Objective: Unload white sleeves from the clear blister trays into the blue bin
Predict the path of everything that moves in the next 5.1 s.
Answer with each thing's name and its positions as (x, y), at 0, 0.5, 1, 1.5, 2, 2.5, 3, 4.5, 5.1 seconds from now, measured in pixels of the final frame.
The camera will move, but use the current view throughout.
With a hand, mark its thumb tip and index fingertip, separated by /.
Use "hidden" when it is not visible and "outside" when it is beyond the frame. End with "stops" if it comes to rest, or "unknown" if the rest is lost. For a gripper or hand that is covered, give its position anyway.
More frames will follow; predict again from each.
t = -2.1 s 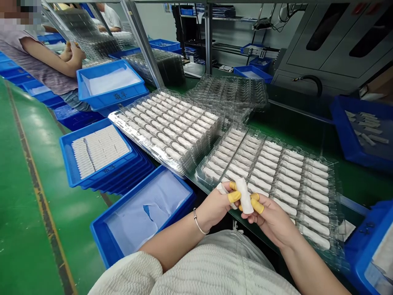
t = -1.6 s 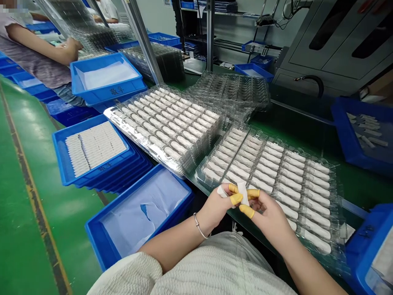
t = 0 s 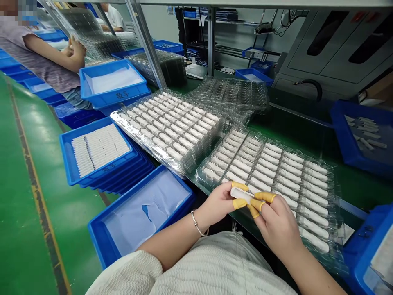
white plastic sleeve: (244, 195) (250, 200) (245, 195) (239, 190) (248, 158) (243, 159) stops
left hand: (250, 204)/(246, 193) (248, 194)/(246, 202) (244, 189)/(243, 197) (241, 186)/(237, 194) (233, 184)/(234, 177) (235, 186)/(233, 178) (279, 209)/(275, 209) (253, 197)/(254, 199) (241, 192)/(246, 196)
right hand: (254, 208)/(253, 214) (255, 199)/(250, 207) (254, 194)/(248, 202) (239, 199)/(237, 194) (253, 161)/(255, 161) (334, 175)/(328, 172) outside (379, 293)/outside outside

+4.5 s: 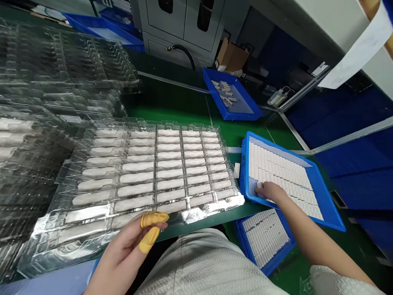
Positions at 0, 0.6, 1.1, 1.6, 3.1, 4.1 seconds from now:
white plastic sleeve: hidden hidden (275, 193) (269, 192) (200, 232) (203, 237)
white plastic sleeve: hidden hidden (273, 192) (267, 191) (195, 236) (198, 239)
white plastic sleeve: hidden hidden (271, 192) (265, 191) (188, 240) (191, 242)
white plastic sleeve: hidden hidden (269, 192) (263, 190) (181, 247) (184, 246)
left hand: (155, 229)/(162, 223) (135, 239)/(147, 233) (137, 242)/(147, 234) (145, 239)/(155, 227) (199, 248)/(194, 240) (198, 251)/(195, 239)
right hand: (256, 190)/(262, 191) (262, 190)/(267, 192) (268, 188)/(272, 189) (265, 191)/(270, 192) (194, 244)/(185, 241) (192, 250)/(186, 248)

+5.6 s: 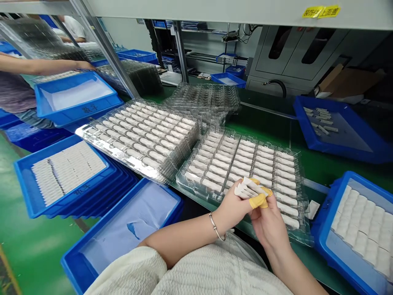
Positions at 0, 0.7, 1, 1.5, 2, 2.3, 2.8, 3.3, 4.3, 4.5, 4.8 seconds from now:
white plastic sleeve: (255, 187) (252, 196) (255, 201) (257, 203) (248, 193) (253, 196) (252, 200) (247, 200) (224, 149) stops
white plastic sleeve: (249, 189) (246, 198) (249, 202) (250, 202) (241, 194) (238, 192) (237, 190) (233, 190) (193, 170) stops
white plastic sleeve: (244, 192) (241, 200) (243, 203) (245, 203) (236, 194) (233, 192) (231, 190) (228, 191) (196, 176) stops
white plastic sleeve: (240, 193) (236, 201) (239, 205) (240, 205) (231, 195) (228, 194) (227, 191) (223, 190) (192, 177) stops
left hand: (266, 200)/(256, 183) (260, 210)/(259, 196) (260, 213)/(262, 199) (262, 218)/(263, 201) (257, 205)/(255, 195) (252, 202)/(247, 194) (250, 200)/(246, 194) (245, 196)/(242, 198) (207, 176)/(209, 171) (210, 177)/(211, 172) (206, 176)/(210, 168)
right hand: (261, 194)/(257, 187) (254, 206)/(250, 202) (252, 208)/(249, 200) (251, 210)/(249, 201) (253, 209)/(250, 208) (258, 210)/(256, 208) (257, 205)/(254, 208) (253, 201)/(249, 207) (229, 152)/(230, 152) (230, 152)/(229, 153) (219, 162)/(218, 164)

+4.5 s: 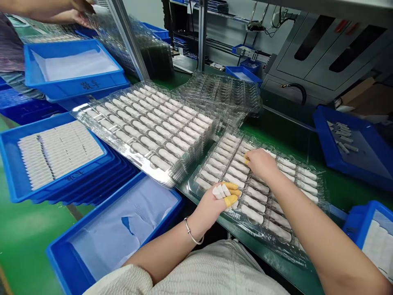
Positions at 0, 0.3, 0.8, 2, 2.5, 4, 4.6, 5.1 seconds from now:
white plastic sleeve: (227, 192) (224, 189) (247, 202) (246, 202) (245, 201) (245, 155) stops
white plastic sleeve: (222, 192) (220, 194) (241, 207) (236, 200) (228, 196) (228, 193) (256, 210) (262, 214)
white plastic sleeve: (217, 193) (214, 192) (230, 203) (228, 197) (223, 196) (222, 194) (232, 203) (231, 201)
left hand: (240, 198)/(235, 189) (234, 196)/(235, 183) (254, 216)/(252, 198) (252, 205)/(244, 203) (248, 202)/(238, 200) (243, 201)/(243, 185) (259, 213)/(253, 199) (256, 207)/(248, 207)
right hand: (249, 161)/(247, 162) (243, 175)/(240, 176) (266, 219)/(261, 223) (249, 209)/(249, 206) (246, 210)/(242, 202) (240, 208)/(236, 208) (258, 218)/(259, 221) (265, 210)/(258, 217)

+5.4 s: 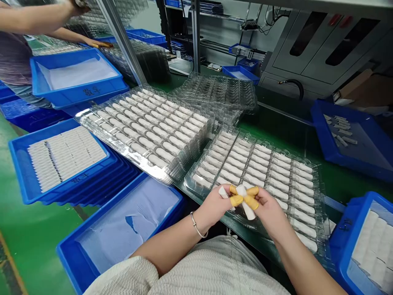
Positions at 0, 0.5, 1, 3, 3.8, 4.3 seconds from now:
white plastic sleeve: (246, 202) (241, 178) (243, 142) (244, 145) stops
white plastic sleeve: (223, 193) (220, 189) (222, 189) (247, 198) (243, 193) (250, 139)
left hand: (247, 199)/(240, 198) (232, 183)/(232, 178) (229, 182)/(231, 178) (251, 196)/(248, 206) (244, 193)/(241, 201) (236, 189)/(239, 186)
right hand: (245, 195)/(246, 199) (244, 183)/(242, 176) (248, 147)/(249, 147) (260, 205)/(251, 214) (243, 204)/(241, 197) (255, 141)/(256, 143)

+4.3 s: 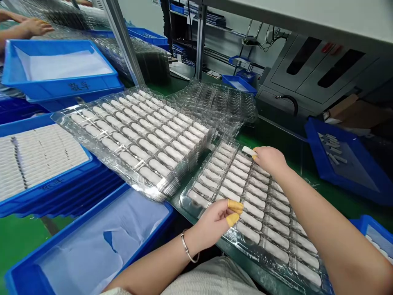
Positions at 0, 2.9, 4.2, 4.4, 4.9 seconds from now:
bunch of white plastic sleeves: hidden outside outside outside (325, 290)
right hand: (256, 157)/(257, 158) outside outside outside (314, 294)/(311, 278)

